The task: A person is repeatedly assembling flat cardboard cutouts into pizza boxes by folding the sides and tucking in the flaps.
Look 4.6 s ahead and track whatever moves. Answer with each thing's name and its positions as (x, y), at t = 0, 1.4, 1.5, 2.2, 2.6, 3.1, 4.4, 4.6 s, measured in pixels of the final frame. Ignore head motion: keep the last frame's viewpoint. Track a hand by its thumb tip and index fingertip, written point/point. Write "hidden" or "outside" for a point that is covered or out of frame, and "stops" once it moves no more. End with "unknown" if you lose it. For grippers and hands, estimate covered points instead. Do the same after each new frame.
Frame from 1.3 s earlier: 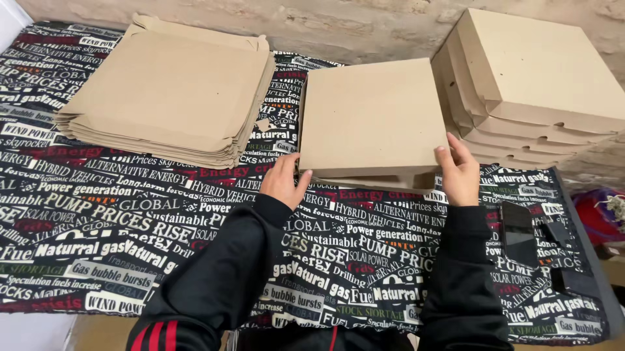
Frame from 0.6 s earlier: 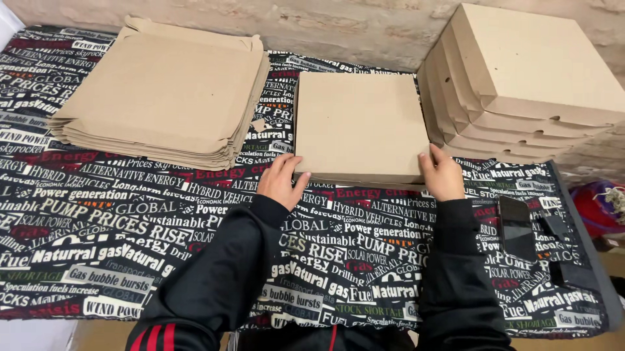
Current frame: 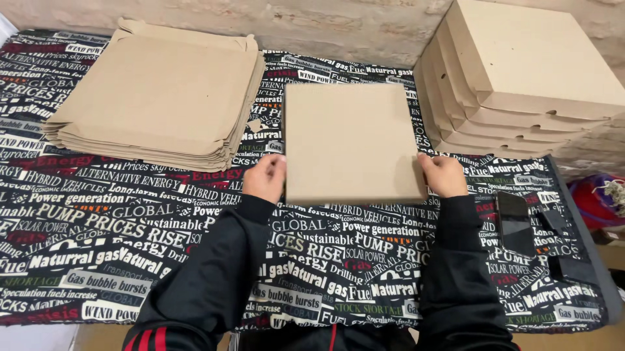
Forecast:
assembled cardboard pizza box: (353, 141) (335, 205) (335, 204) (335, 209) (340, 193) (275, 100) (374, 87) (454, 63)
left hand: (284, 161)/(283, 159) (253, 146)/(256, 158) (258, 149)/(256, 151) (260, 154)/(254, 151) (273, 161)/(264, 146) (202, 138)/(191, 131) (320, 182)/(315, 169) (324, 181)/(318, 166)
right hand: (421, 157)/(426, 171) (413, 156)/(410, 160) (410, 146)/(409, 136) (391, 154)/(400, 139) (396, 160)/(402, 149) (435, 140)/(425, 125) (441, 142)/(427, 137) (499, 139)/(478, 125)

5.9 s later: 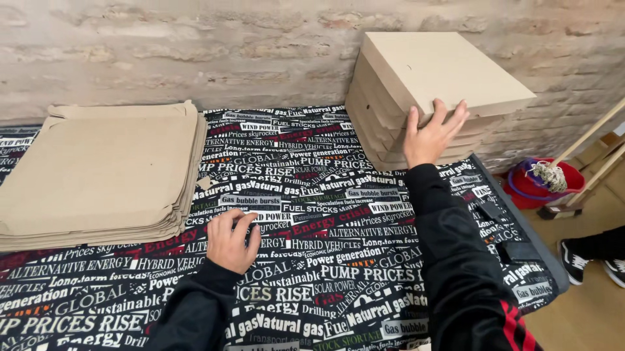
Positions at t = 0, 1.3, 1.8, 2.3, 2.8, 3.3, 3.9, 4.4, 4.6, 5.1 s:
assembled cardboard pizza box: (441, 70) (420, 74) stops
foldable cardboard box cutout: (103, 168) (98, 168) (98, 167) (168, 192) (226, 179) (281, 162) (287, 163) stops
left hand: (259, 224)/(258, 213) (168, 219)/(150, 215) (167, 207)/(164, 209) (266, 218)/(263, 220) (283, 232)/(276, 216) (237, 217)/(236, 215) (226, 218)/(224, 214) (227, 215)/(226, 213) (229, 215)/(226, 212) (244, 209)/(228, 210)
right hand: (412, 107)/(435, 99) (279, 240)/(279, 217) (282, 257)/(276, 238) (283, 238)/(287, 203) (317, 216)/(307, 213) (352, 205)/(349, 199) (319, 208)/(311, 199) (298, 221)/(292, 215) (299, 216)/(295, 212) (298, 214)/(296, 212)

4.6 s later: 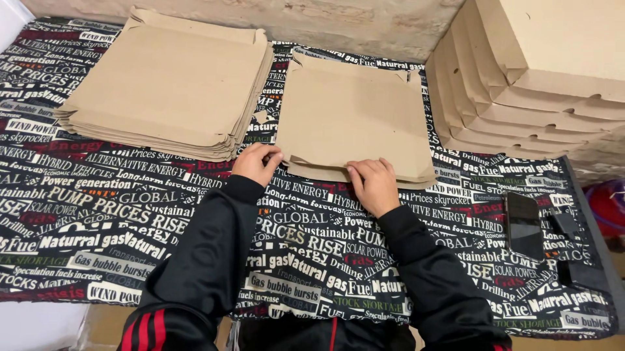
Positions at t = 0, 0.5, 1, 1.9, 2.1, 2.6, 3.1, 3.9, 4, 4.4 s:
foldable cardboard box cutout: (354, 117) (358, 118) (359, 117) (357, 117) (357, 115) (360, 114) (361, 114) (340, 127) (347, 128) (352, 130)
left hand: (280, 156)/(278, 152) (295, 153)/(280, 150) (298, 152)/(287, 152) (274, 153)/(275, 152) (271, 158)/(277, 156) (293, 159)/(291, 155) (286, 149)/(289, 141) (295, 160)/(295, 157) (306, 167)/(306, 164) (280, 146)/(282, 137)
right hand: (350, 174)/(346, 170) (350, 172)/(348, 169) (350, 171)/(348, 170) (338, 178)/(341, 173) (340, 169)/(347, 168) (342, 166)/(348, 166) (342, 169)/(346, 169) (371, 172)/(371, 168) (355, 183)/(357, 174) (335, 202)/(333, 194)

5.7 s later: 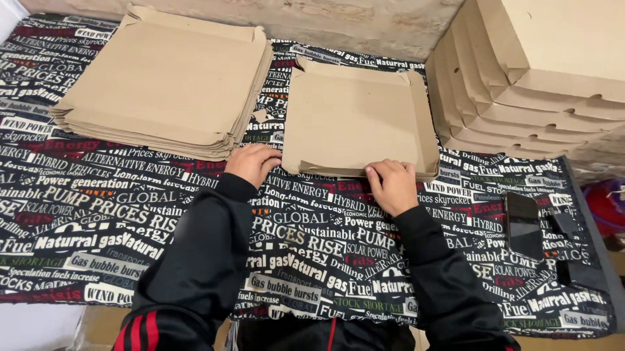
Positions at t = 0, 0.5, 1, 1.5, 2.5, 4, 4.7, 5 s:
left hand: (278, 161)/(278, 156) (280, 166)/(283, 160) (280, 166)/(281, 161) (285, 162)/(286, 160) (274, 165)/(277, 159) (309, 169)/(298, 166) (312, 167)/(297, 160) (313, 166)/(297, 160)
right hand: (369, 174)/(366, 175) (367, 174)/(367, 176) (368, 174)/(367, 176) (367, 174)/(367, 175) (362, 175)/(361, 163) stops

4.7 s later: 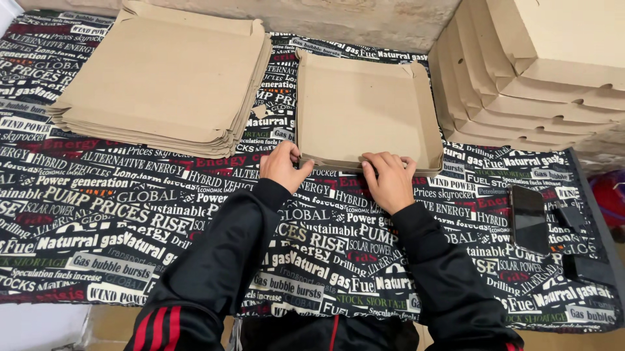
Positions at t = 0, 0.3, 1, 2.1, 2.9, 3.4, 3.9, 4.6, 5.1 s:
foldable cardboard box cutout: (367, 112) (367, 112) (367, 112) (366, 113) (349, 122) (340, 111) (355, 106) stops
left hand: (312, 163)/(297, 156) (313, 162)/(297, 156) (310, 162)/(297, 156) (290, 154)/(302, 143) (313, 167)/(314, 162) (301, 158)/(298, 154) (292, 154)/(293, 149) (282, 158)/(282, 154) (285, 155)/(286, 152)
right hand: (365, 167)/(363, 161) (365, 168)/(363, 161) (365, 168)/(363, 161) (355, 177)/(357, 168) (371, 180)/(372, 175) (369, 186)/(367, 182) (389, 172)/(388, 157) (340, 189)/(340, 164) (338, 191)/(338, 168)

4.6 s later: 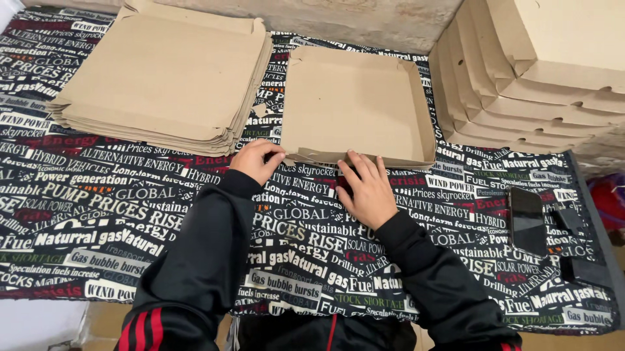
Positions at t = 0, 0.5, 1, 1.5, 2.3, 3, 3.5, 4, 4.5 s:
foldable cardboard box cutout: (355, 105) (357, 106) (358, 106) (357, 106) (356, 106) (363, 105) (341, 137) (333, 114) (356, 109)
left hand: (281, 156)/(281, 153) (284, 153)/(285, 151) (303, 152)/(303, 148) (295, 152)/(295, 148) (282, 157)/(283, 154) (304, 154)/(300, 154) (269, 142)/(275, 123) (305, 161)/(309, 155) (280, 146)/(286, 136)
right hand: (339, 189)/(339, 164) (337, 190)/(337, 167) (338, 190)/(337, 167) (337, 190)/(337, 167) (341, 163)/(345, 163) (340, 162)/(343, 162) (336, 199)/(332, 201) (376, 171)/(376, 165) (380, 174)/(367, 165)

